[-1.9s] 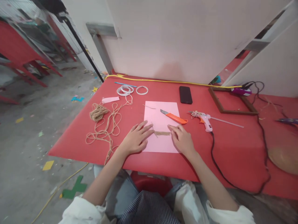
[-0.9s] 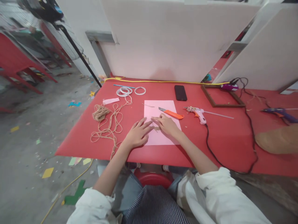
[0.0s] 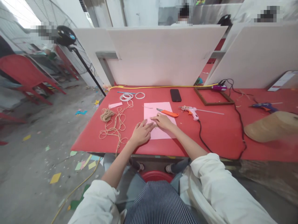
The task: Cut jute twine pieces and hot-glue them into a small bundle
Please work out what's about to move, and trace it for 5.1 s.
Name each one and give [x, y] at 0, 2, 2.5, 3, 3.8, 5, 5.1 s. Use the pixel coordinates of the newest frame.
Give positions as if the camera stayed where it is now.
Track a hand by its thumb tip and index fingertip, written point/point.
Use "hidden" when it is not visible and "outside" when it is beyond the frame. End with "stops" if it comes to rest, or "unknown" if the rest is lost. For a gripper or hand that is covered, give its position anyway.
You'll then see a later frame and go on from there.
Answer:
pink hot glue gun: [192, 111] [194, 111] [180, 95] [169, 108] [164, 113] stops
left hand: [149, 133]/[156, 126] [146, 126]/[147, 124] [148, 125]/[153, 122] stops
right hand: [155, 119]/[151, 118] [192, 110]/[194, 114] [180, 96]/[179, 101] [165, 115]/[172, 110] [165, 117]/[166, 112] [163, 116]/[165, 111] [163, 115]/[166, 111]

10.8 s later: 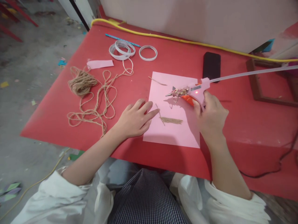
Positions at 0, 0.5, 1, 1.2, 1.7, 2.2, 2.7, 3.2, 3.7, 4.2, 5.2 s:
pink hot glue gun: [196, 92] [209, 87] [234, 109] [231, 110] [231, 113] stops
left hand: [150, 120]/[158, 111] [150, 119]/[158, 110] [150, 119]/[158, 109] [150, 119]/[158, 110] [150, 119]/[158, 110] [151, 119]/[159, 109] [152, 119]/[159, 108] [152, 119]/[159, 107] [152, 116]/[158, 103] [151, 116]/[157, 101] [151, 117]/[158, 105]
right hand: [194, 101]/[200, 92] [206, 97]/[209, 96] [225, 112]/[231, 116] [223, 112]/[235, 113] [164, 124]/[159, 117] [166, 124]/[159, 116] [166, 123]/[159, 116] [166, 124]/[159, 116] [167, 123]/[161, 114] [182, 120]/[173, 115] [173, 127]/[164, 121]

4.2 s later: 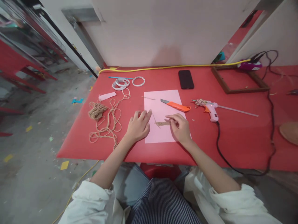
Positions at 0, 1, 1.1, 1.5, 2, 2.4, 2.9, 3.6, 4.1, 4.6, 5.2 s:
pink hot glue gun: [210, 108] [210, 108] [210, 108] [210, 108] [210, 108] [210, 108] [210, 108] [210, 108] [210, 106] [223, 115] [189, 127]
left hand: [149, 123]/[152, 112] [149, 124]/[153, 114] [149, 124]/[153, 114] [147, 123]/[152, 112] [147, 125]/[152, 115] [152, 141]/[158, 131] [154, 140]/[159, 130] [153, 140]/[157, 130] [151, 131]/[156, 119] [150, 128]/[156, 118] [154, 134]/[160, 127]
right hand: [171, 120]/[164, 119] [167, 128]/[160, 125] [167, 129]/[158, 124] [165, 128]/[156, 124] [166, 129]/[158, 125] [165, 129]/[157, 126] [167, 128]/[158, 124] [195, 116]/[191, 113] [212, 114]/[217, 113] [228, 123]/[220, 124] [187, 131]/[194, 138]

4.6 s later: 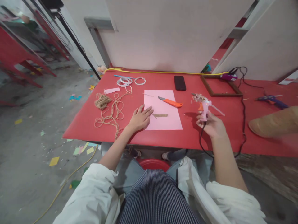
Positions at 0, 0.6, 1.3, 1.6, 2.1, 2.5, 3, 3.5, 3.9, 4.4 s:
pink hot glue gun: [204, 106] [180, 116] [179, 115] [180, 115] [178, 115] [177, 113] [178, 113] [176, 112] [174, 112] [173, 113]
left hand: [148, 117]/[154, 110] [151, 122]/[157, 117] [151, 122]/[155, 119] [157, 118]/[155, 116] [155, 116]/[154, 117] [154, 117]/[156, 117] [157, 117]/[156, 117] stops
right hand: [207, 110]/[203, 113] [178, 118]/[183, 124] [174, 121]/[183, 117] [176, 121]/[184, 117] [172, 122]/[182, 117] [177, 120]/[180, 115] [178, 120]/[182, 115] [176, 119]/[179, 114] [175, 119]/[178, 114] [174, 119]/[177, 112]

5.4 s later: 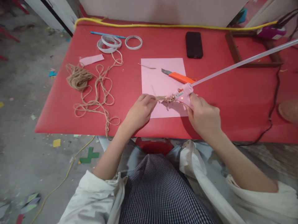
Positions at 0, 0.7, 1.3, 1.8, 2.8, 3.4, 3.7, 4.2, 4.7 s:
pink hot glue gun: [182, 96] [182, 96] [218, 94] [232, 87] [231, 88] [236, 89] [236, 89] [236, 89] [226, 77]
left hand: [152, 107]/[160, 103] [152, 112]/[161, 102] [149, 112]/[158, 102] [155, 114]/[160, 102] [153, 112]/[159, 102] [149, 111]/[157, 100] [147, 114]/[150, 101] [145, 110]/[144, 96] [144, 110]/[143, 97]
right hand: [186, 105]/[188, 94] [186, 105]/[188, 94] [208, 103]/[214, 101] [222, 93]/[231, 92] [222, 92]/[232, 92] [194, 94]/[194, 97] [180, 131]/[181, 137] [223, 101]/[225, 102] [216, 83]/[217, 91]

